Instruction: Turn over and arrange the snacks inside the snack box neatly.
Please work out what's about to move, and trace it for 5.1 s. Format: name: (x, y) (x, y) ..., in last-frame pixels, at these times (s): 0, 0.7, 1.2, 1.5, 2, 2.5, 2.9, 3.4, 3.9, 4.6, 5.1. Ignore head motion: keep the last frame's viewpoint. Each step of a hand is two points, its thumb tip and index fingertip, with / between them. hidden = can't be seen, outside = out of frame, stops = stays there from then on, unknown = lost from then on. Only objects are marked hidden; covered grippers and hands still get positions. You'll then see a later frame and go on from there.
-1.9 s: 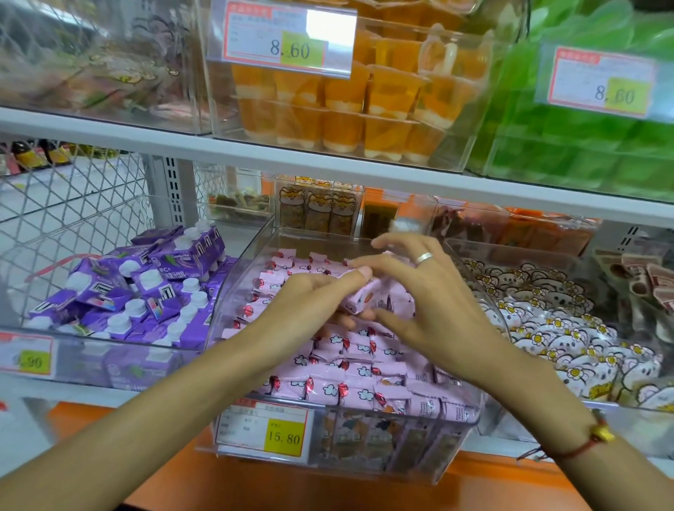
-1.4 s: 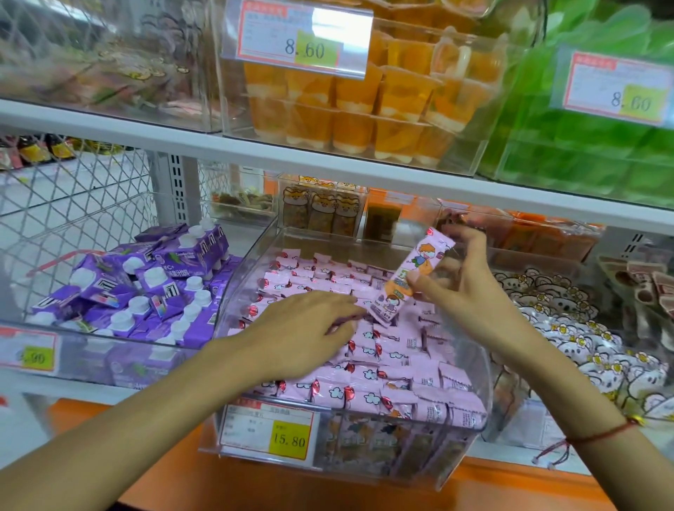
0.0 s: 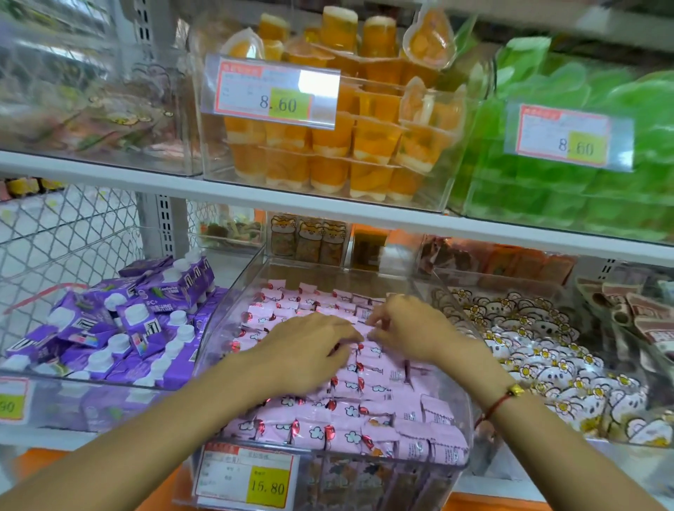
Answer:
pink wrapped snack bar: hidden (367, 318) (389, 299) (373, 303) (370, 292) (388, 291) (370, 342) (367, 341) hidden hidden hidden
pink wrapped snack bar: hidden hidden hidden hidden hidden hidden hidden hidden (365, 319) (382, 285) (372, 299)
left hand: (355, 338)/(368, 330) (343, 344)/(368, 336) (354, 291)/(356, 289) (356, 315)/(361, 307) (344, 273)/(361, 321) (354, 341)/(358, 323) (353, 342)/(359, 322) (351, 348)/(354, 327) (361, 344)/(370, 324) (357, 339)/(368, 319) (364, 319)/(364, 310)
right hand: (364, 330)/(362, 325) (371, 297)/(371, 297) (422, 278)/(405, 283) (403, 271)/(389, 275) (374, 310)/(367, 275) (384, 293)/(398, 253) (371, 332)/(361, 324) (386, 338)/(353, 329) (362, 321)/(362, 320) (405, 248)/(401, 254) (403, 261)/(390, 268)

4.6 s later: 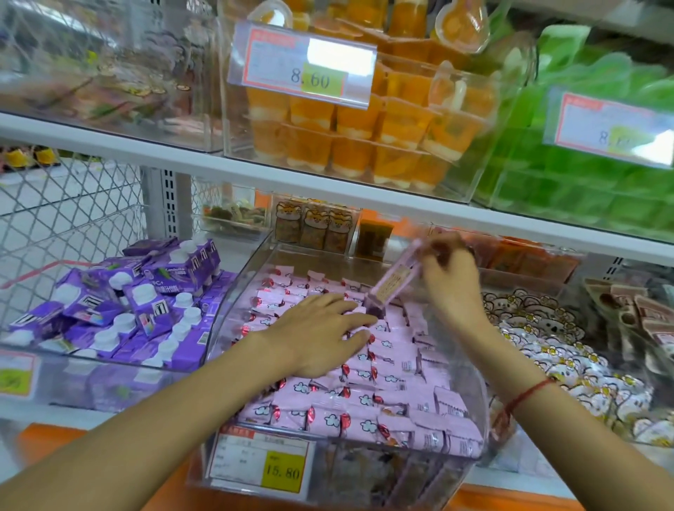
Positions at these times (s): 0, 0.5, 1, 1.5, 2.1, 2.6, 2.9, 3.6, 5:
pink wrapped snack bar: (396, 276) (386, 290) (396, 283) (397, 278) (378, 323) hidden hidden hidden hidden
pink wrapped snack bar: hidden hidden hidden hidden hidden hidden (371, 303) (396, 272) (396, 258)
left hand: (368, 329)/(378, 310) (379, 310)/(378, 300) (386, 273)/(389, 299) (362, 325)/(371, 308) (363, 314)/(373, 305) (360, 305)/(367, 302) (358, 309)/(364, 309) (359, 299)/(360, 309) (351, 308)/(355, 299)
right hand: (421, 240)/(416, 245) (420, 253)/(405, 259) (389, 297)/(384, 260) (392, 269)/(404, 260) (391, 315)/(364, 315) (367, 303)/(366, 295) (370, 292)/(373, 295) (438, 244)/(429, 249) (386, 268)/(411, 220)

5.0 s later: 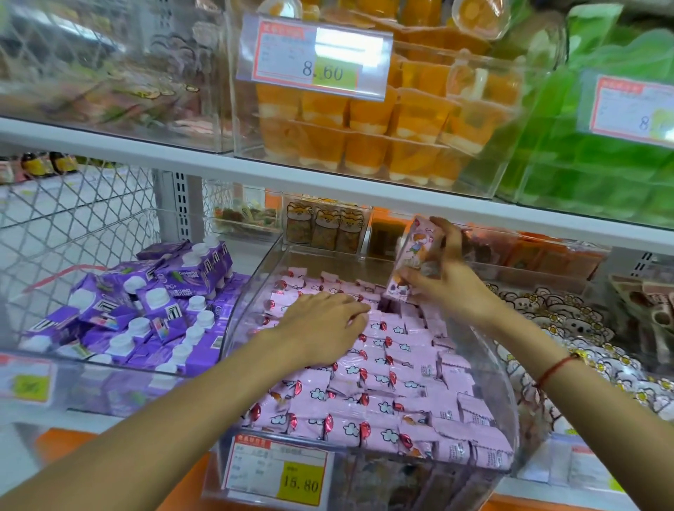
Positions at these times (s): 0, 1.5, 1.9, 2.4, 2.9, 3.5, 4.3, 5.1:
pink wrapped snack bar: hidden hidden (380, 283) (415, 259) (399, 275) (423, 259) (386, 302) hidden
left hand: (366, 310)/(370, 301) (382, 305)/(388, 300) (381, 306)/(386, 295) (397, 256)/(393, 260) (399, 250)/(394, 286) (375, 303)/(388, 294) (368, 294)/(381, 289) (427, 365)/(428, 352)
right hand: (402, 268)/(428, 218) (386, 282)/(381, 280) (378, 274)/(381, 274) (449, 234)/(438, 240) (401, 286)/(394, 244) (419, 256)/(434, 244) (391, 290)/(386, 295) (425, 403)/(416, 375)

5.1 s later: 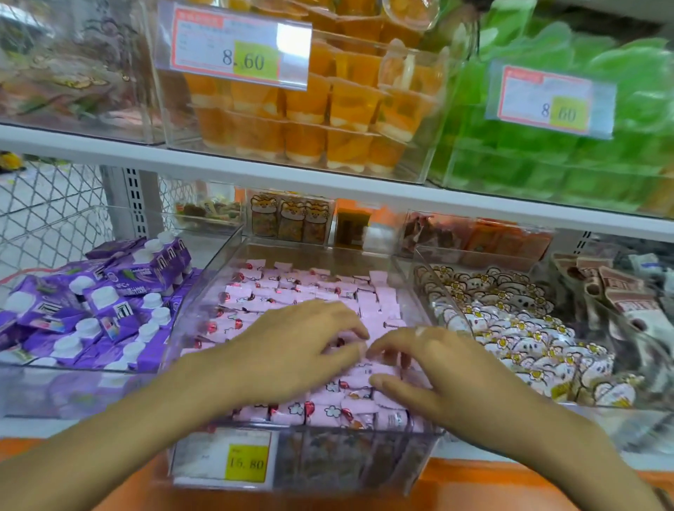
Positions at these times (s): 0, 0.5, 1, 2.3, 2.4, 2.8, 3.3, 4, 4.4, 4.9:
pink wrapped snack bar: hidden (386, 394) (389, 397) (412, 321) (455, 296) (407, 354) (386, 421) (393, 418) stops
pink wrapped snack bar: hidden hidden hidden hidden hidden hidden hidden hidden (384, 381) (425, 310)
left hand: (369, 344)/(374, 333) (356, 410)/(366, 368) (372, 416)/(375, 382) (367, 298)/(389, 344) (388, 375)/(390, 378) (370, 400)/(369, 381) (369, 407)/(364, 387) (376, 383)/(376, 339) (373, 393)/(369, 354) (374, 386)/(363, 345)
right hand: (365, 379)/(360, 354) (365, 413)/(374, 390) (377, 374)/(385, 383) (411, 335)/(406, 295) (411, 329)/(443, 284) (391, 387)/(425, 299) (386, 426)/(370, 414) (367, 372)/(368, 349) (372, 371)/(380, 374) (489, 272)/(484, 277)

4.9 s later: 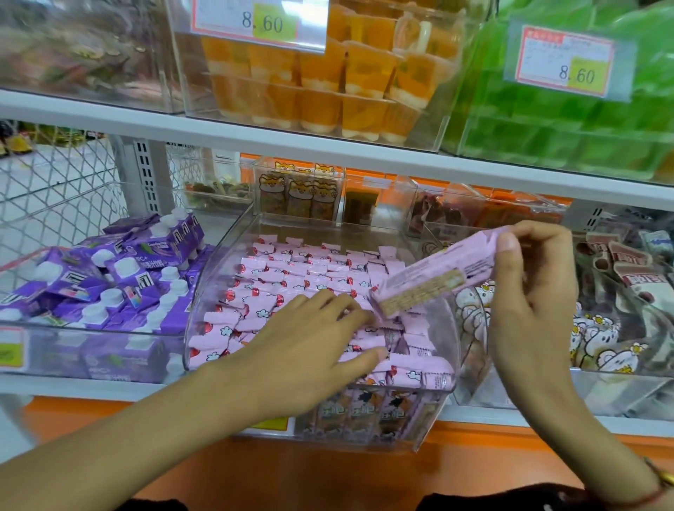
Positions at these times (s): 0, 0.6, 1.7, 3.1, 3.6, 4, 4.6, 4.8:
pink wrapped snack bar: (438, 274) (372, 272) (360, 269) (399, 344) hidden hidden hidden hidden
pink wrapped snack bar: hidden hidden hidden hidden hidden (387, 325) (443, 268) (415, 274)
left hand: (388, 346)/(376, 312) (364, 249)/(372, 281) (352, 258)/(342, 239) (405, 325)/(402, 326) (387, 338)/(387, 308) (383, 343)/(385, 332) (382, 327)/(384, 309) (395, 324)/(417, 245)
right hand: (502, 235)/(497, 240) (388, 305)/(396, 232) (426, 375)/(411, 348) (422, 367)/(413, 358) (375, 321)/(374, 313) (379, 301)/(377, 299) (497, 222)/(484, 232) (461, 245)/(451, 254)

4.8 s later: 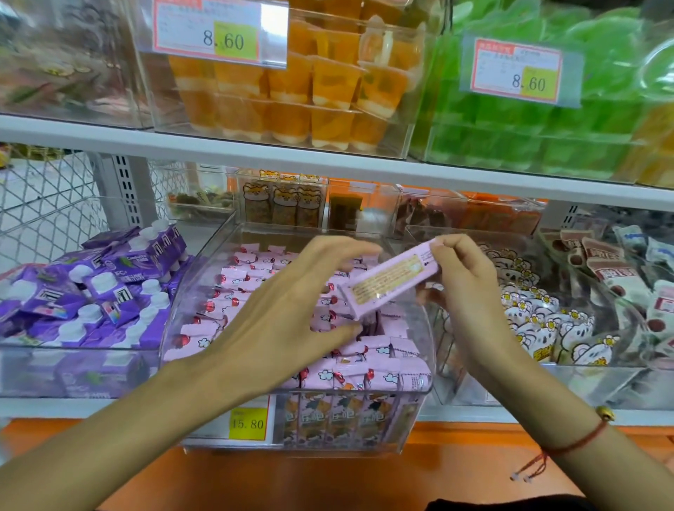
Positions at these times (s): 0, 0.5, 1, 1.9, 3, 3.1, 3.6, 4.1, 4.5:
pink wrapped snack bar: (390, 278) (343, 265) (404, 236) (359, 343) hidden hidden hidden hidden hidden
pink wrapped snack bar: hidden hidden hidden hidden (368, 296) (380, 282) (365, 273) (366, 260) (378, 267)
left hand: (368, 329)/(384, 251) (346, 248)/(347, 274) (353, 287)/(349, 268) (347, 337)/(354, 319) (353, 331)/(370, 317) (355, 333)/(370, 321) (362, 289)/(369, 253) (319, 250)/(343, 274) (348, 330)/(368, 317)
right hand: (433, 248)/(422, 258) (382, 260)/(366, 231) (376, 264)/(420, 186) (364, 320)/(350, 322) (372, 259)/(371, 262) (397, 242)/(392, 243) (402, 237)/(398, 229) (363, 284)/(363, 254) (370, 270)/(393, 211)

